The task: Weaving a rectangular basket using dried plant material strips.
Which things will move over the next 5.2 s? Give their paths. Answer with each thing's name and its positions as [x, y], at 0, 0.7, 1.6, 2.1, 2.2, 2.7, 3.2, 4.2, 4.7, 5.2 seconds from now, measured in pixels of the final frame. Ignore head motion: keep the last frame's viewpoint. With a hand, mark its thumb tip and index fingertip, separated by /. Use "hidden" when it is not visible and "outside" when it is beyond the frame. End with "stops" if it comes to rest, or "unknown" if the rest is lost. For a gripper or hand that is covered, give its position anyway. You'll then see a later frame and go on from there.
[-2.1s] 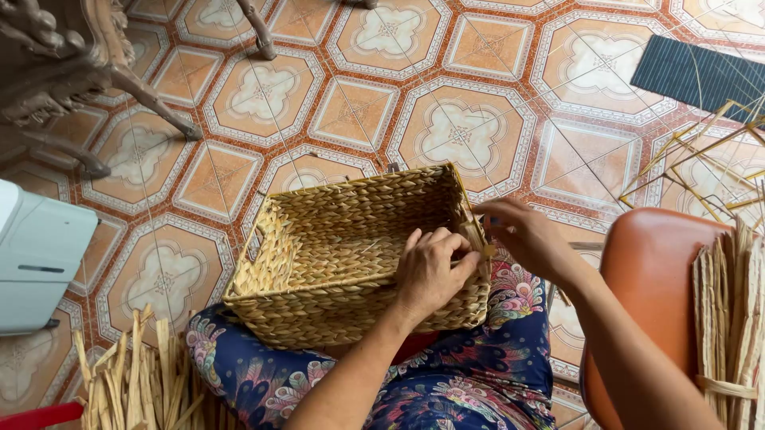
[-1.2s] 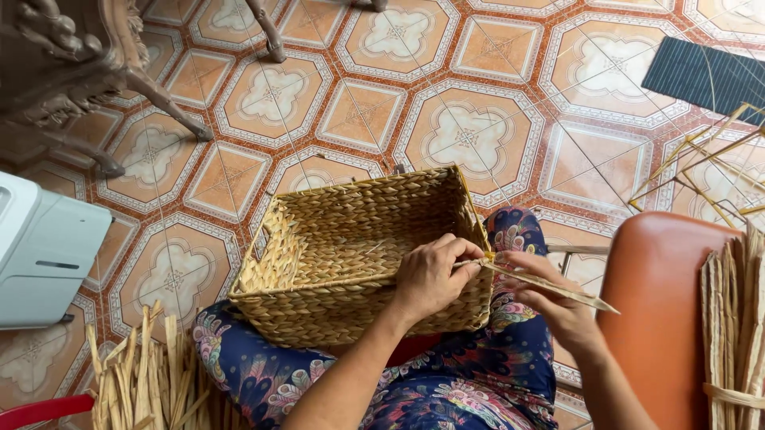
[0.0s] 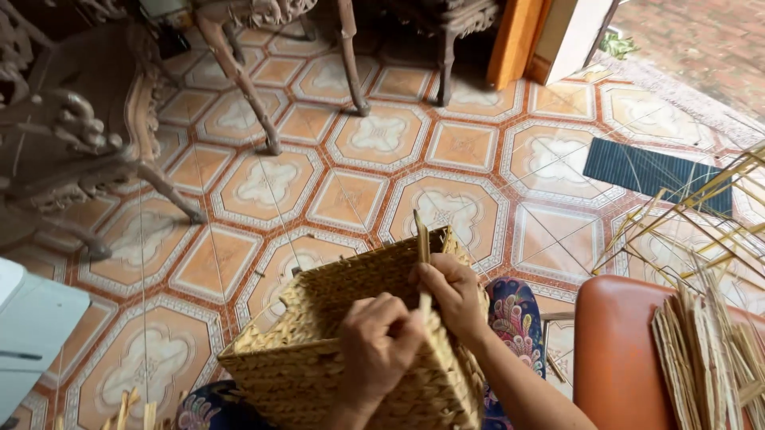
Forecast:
rectangular woven basket: [353, 328] [380, 322] [381, 329] [379, 323] [378, 323] [381, 324] [379, 328] stops
short dried plant strip: [423, 257] [350, 358] [330, 348] [324, 357] [318, 360] [320, 368] [320, 372] [310, 367] stops
left hand: [422, 316]/[403, 329] [305, 387]/[311, 386] [316, 386]/[315, 377] [322, 391]/[309, 381] [316, 387]/[306, 379] [318, 396]/[311, 393] [318, 397]/[310, 393] [320, 397]/[303, 380] [300, 400]/[303, 386] [310, 392]/[311, 391]
right hand: [424, 266]/[417, 281] [352, 369]/[351, 354] [341, 329]/[325, 308] [336, 342]/[336, 331] [334, 341]/[335, 331] [333, 348]/[334, 339] [333, 349]/[335, 344] [317, 352]/[314, 348] [323, 367]/[323, 362] [330, 411]/[315, 396]

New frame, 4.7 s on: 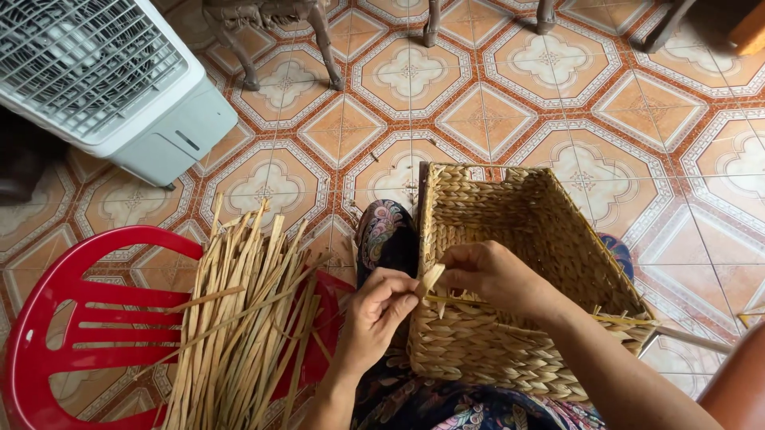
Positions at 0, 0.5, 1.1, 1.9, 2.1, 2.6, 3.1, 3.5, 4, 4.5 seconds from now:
rectangular woven basket: [526, 278] [526, 279] [520, 274] [519, 278] [516, 278] [522, 281] [509, 274] [497, 268] [492, 265] [499, 270]
short dried plant strip: [432, 279] [440, 278] [427, 348] [452, 328] [454, 323] [442, 289] [409, 292] [395, 290] [366, 292] [364, 293]
left hand: [415, 298]/[420, 288] [423, 296]/[422, 295] [418, 298]/[420, 283] [430, 304]/[434, 289] [430, 303]/[432, 287] [430, 298]/[427, 295] [399, 300]/[403, 288] [380, 296]/[391, 291] [366, 286]/[365, 274] [363, 275]/[361, 273]
right hand: [442, 281]/[439, 277] [443, 322]/[440, 303] [460, 342]/[425, 329] [451, 343]/[450, 321] [460, 344]/[455, 321] [462, 289]/[462, 280] [424, 272]/[415, 255] [421, 314]/[420, 290] [422, 315]/[421, 303] [423, 320]/[426, 307]

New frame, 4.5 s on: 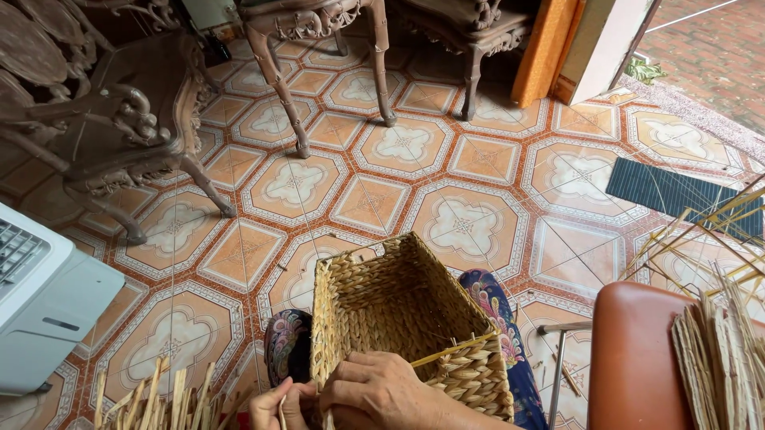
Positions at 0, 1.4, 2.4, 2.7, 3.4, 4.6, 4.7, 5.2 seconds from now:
short dried plant strip: [283, 410] [334, 337] [342, 365] [345, 364] [349, 371] [351, 359] [356, 360] [356, 370]
left hand: [289, 388]/[287, 386] [342, 387]/[337, 379] [355, 392]/[334, 378] [352, 394]/[334, 372] [346, 378]/[343, 380] [362, 390]/[347, 382] [365, 389]/[351, 383] [368, 394]/[346, 376]
right hand: [333, 416]/[330, 402] [344, 341]/[320, 327] [341, 349]/[335, 349] [349, 350]/[347, 346] [362, 406]/[355, 389] [360, 340]/[350, 332] [370, 346]/[361, 339] [364, 361]/[361, 356]

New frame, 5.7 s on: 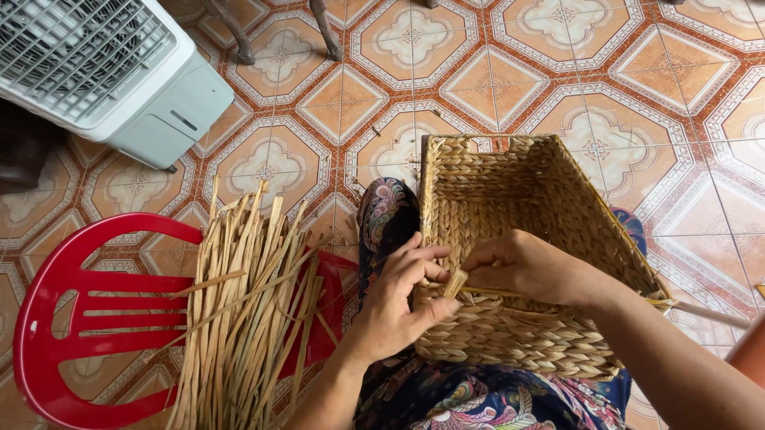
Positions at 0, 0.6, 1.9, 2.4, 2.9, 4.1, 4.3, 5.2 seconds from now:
short dried plant strip: [455, 284] [453, 275] [459, 256] [459, 255] [451, 266] [458, 287] [458, 281] [472, 293]
left hand: [456, 304]/[444, 286] [442, 272]/[438, 275] [452, 284]/[448, 282] [451, 282]/[446, 281] [451, 277]/[447, 280] [456, 304]/[443, 277] [453, 283]/[448, 276] [441, 289]/[460, 286]
right hand: [472, 283]/[464, 278] [466, 312]/[462, 300] [482, 286]/[478, 252] [472, 290]/[485, 280] [466, 269]/[441, 244] [463, 281]/[465, 274] [475, 286]/[468, 277] [497, 294]/[505, 288]

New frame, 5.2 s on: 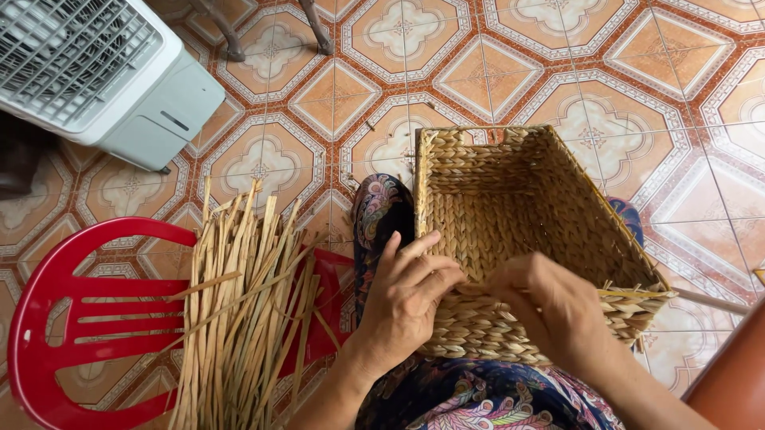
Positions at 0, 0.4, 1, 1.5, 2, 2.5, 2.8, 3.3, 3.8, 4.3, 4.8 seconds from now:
rectangular woven basket: [530, 245] [524, 247] [525, 249] [526, 250] [528, 251] [527, 250] [525, 248] [524, 244] [514, 239] [518, 240] [495, 253]
short dried plant strip: [472, 288] [458, 268] [464, 283] [463, 289] [470, 288] [475, 287] [469, 285] [472, 285] [467, 270] [465, 281] hidden
left hand: [442, 285]/[460, 281] [459, 278]/[452, 277] [468, 302]/[453, 277] [465, 300]/[454, 278] [465, 281]/[460, 284] [469, 288]/[467, 282] [457, 290]/[465, 282] [466, 290]/[461, 284] [459, 279]/[453, 283] [468, 297]/[460, 285] [457, 290]/[448, 287]
right hand: [497, 288]/[505, 281] [483, 274]/[462, 254] [475, 279]/[470, 271] [478, 286]/[479, 278] [486, 316]/[485, 289] [486, 308]/[488, 294] [479, 308]/[475, 285] [481, 276]/[480, 268] [479, 283]/[480, 251] [485, 275]/[493, 273] [601, 308]/[602, 292]

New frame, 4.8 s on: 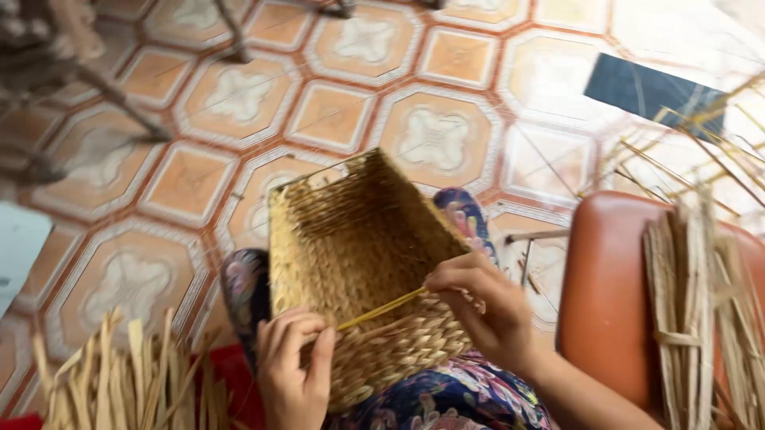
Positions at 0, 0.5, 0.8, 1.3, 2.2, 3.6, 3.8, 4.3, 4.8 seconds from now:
rectangular woven basket: [365, 277] [379, 279] [379, 283] [379, 283] [379, 283] [386, 275] stops
long dried plant strip: hidden hidden hidden [616, 341] [422, 124] hidden [443, 312] [439, 322] [432, 327]
left hand: [332, 330]/[324, 330] [333, 328]/[327, 328] [335, 337]/[316, 323] [582, 357]/[605, 311] [364, 253]/[363, 220] [328, 328]/[325, 317] [343, 333]/[340, 328] [327, 336]/[341, 330] [342, 328]/[337, 330]
right hand: [445, 294]/[436, 283] [687, 296]/[719, 300] [694, 308]/[704, 304] [649, 297]/[650, 279] [612, 199]/[590, 187] [588, 276]/[584, 266] [434, 321]/[429, 306] [394, 324]/[393, 313] [370, 346]/[362, 328]

